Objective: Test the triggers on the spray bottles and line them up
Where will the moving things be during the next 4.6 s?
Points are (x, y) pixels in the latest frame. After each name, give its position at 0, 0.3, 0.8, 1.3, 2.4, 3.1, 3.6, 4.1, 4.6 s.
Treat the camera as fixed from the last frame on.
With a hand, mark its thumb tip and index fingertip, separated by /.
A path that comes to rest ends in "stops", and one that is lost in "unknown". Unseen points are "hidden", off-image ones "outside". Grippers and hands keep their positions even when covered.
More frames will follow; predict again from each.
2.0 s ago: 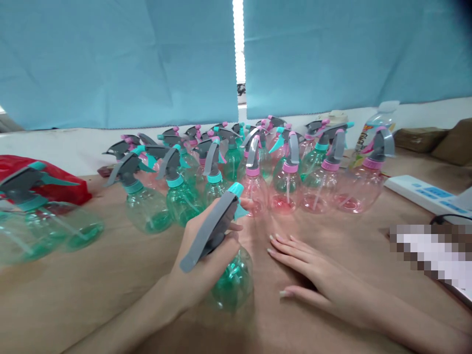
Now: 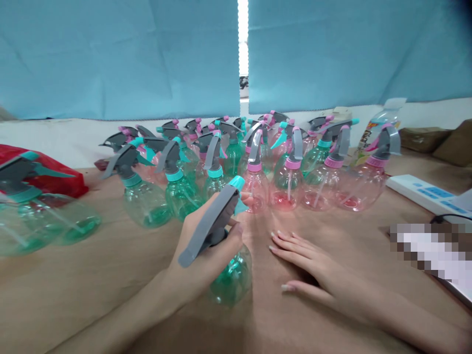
left hand: (240, 225)/(236, 223) (240, 226)/(248, 208) (232, 232)/(241, 215) (231, 228)/(234, 225) (241, 220)/(239, 215) (240, 235)/(243, 197) unknown

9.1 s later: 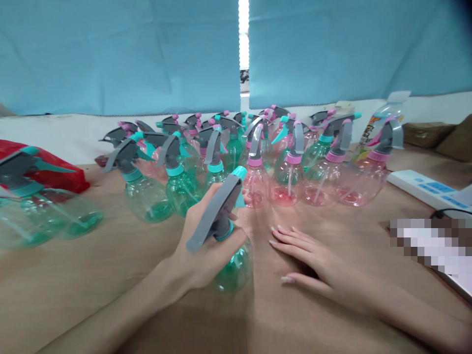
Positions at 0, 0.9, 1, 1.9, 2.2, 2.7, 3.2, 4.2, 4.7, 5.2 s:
green spray bottle with grey and teal trigger: (228, 245) (229, 244) (229, 243) (195, 267) (122, 277) (83, 234) (105, 206) (102, 197) stops
green spray bottle with grey and teal trigger: (143, 189) (143, 189) (143, 189) (143, 189) (143, 189) (143, 189) (143, 199) (136, 244) (156, 298) (190, 273)
left hand: (240, 224)/(243, 200) (242, 222)/(242, 197) (243, 220)/(248, 198) (215, 244)/(206, 206) (124, 268)/(125, 241) (78, 223)/(79, 215) (105, 196)/(99, 188) (96, 263)/(101, 226) (173, 258)/(176, 220) (206, 233)/(210, 205)
right hand: (286, 281)/(270, 242) (285, 281)/(270, 240) (283, 281)/(268, 240) (176, 340)/(190, 257) outside/(128, 256) (119, 232)/(151, 197) (114, 208)/(155, 182) (110, 269)/(142, 223) outside/(160, 275) (244, 290)/(242, 237)

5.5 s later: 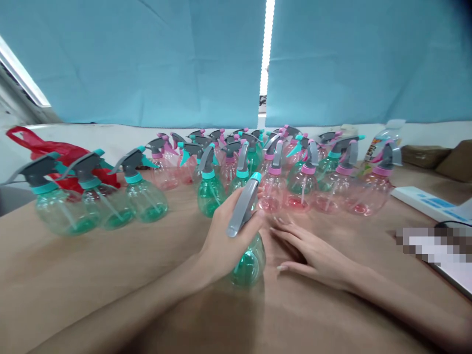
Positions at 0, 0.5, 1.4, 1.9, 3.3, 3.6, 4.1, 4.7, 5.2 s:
green spray bottle with grey and teal trigger: (245, 243) (249, 237) (249, 238) (250, 234) (251, 232) (251, 233) (249, 234) stops
left hand: (260, 211)/(263, 197) (263, 209)/(265, 200) (258, 216)/(264, 213) (259, 210)/(264, 189) (260, 213)/(265, 194) (261, 213)/(264, 200) unknown

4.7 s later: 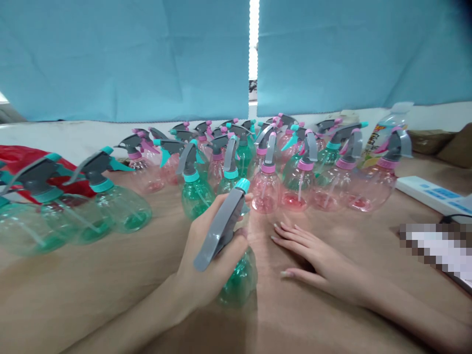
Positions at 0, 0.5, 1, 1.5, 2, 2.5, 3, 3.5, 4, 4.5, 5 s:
left hand: (243, 231)/(250, 209) (243, 235)/(253, 208) (245, 235)/(257, 204) (244, 235)/(253, 212) (245, 233)/(253, 210) (242, 233)/(251, 219) (243, 229)/(248, 223) (242, 228)/(250, 206) (243, 230)/(254, 199) stops

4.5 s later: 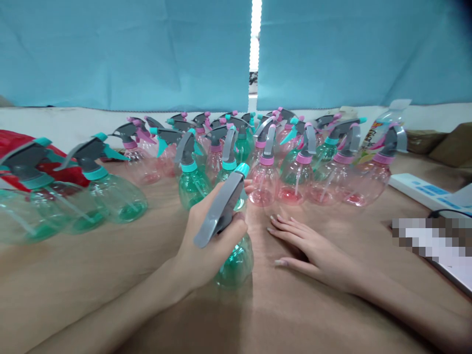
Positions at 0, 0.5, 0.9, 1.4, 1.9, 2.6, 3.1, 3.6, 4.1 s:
left hand: (242, 218)/(253, 188) (241, 218)/(251, 191) (245, 218)/(241, 215) (238, 220)/(249, 209) (238, 216)/(247, 202) (243, 211)/(250, 183) (242, 215)/(251, 187) (242, 217)/(254, 192) (235, 222)/(240, 219)

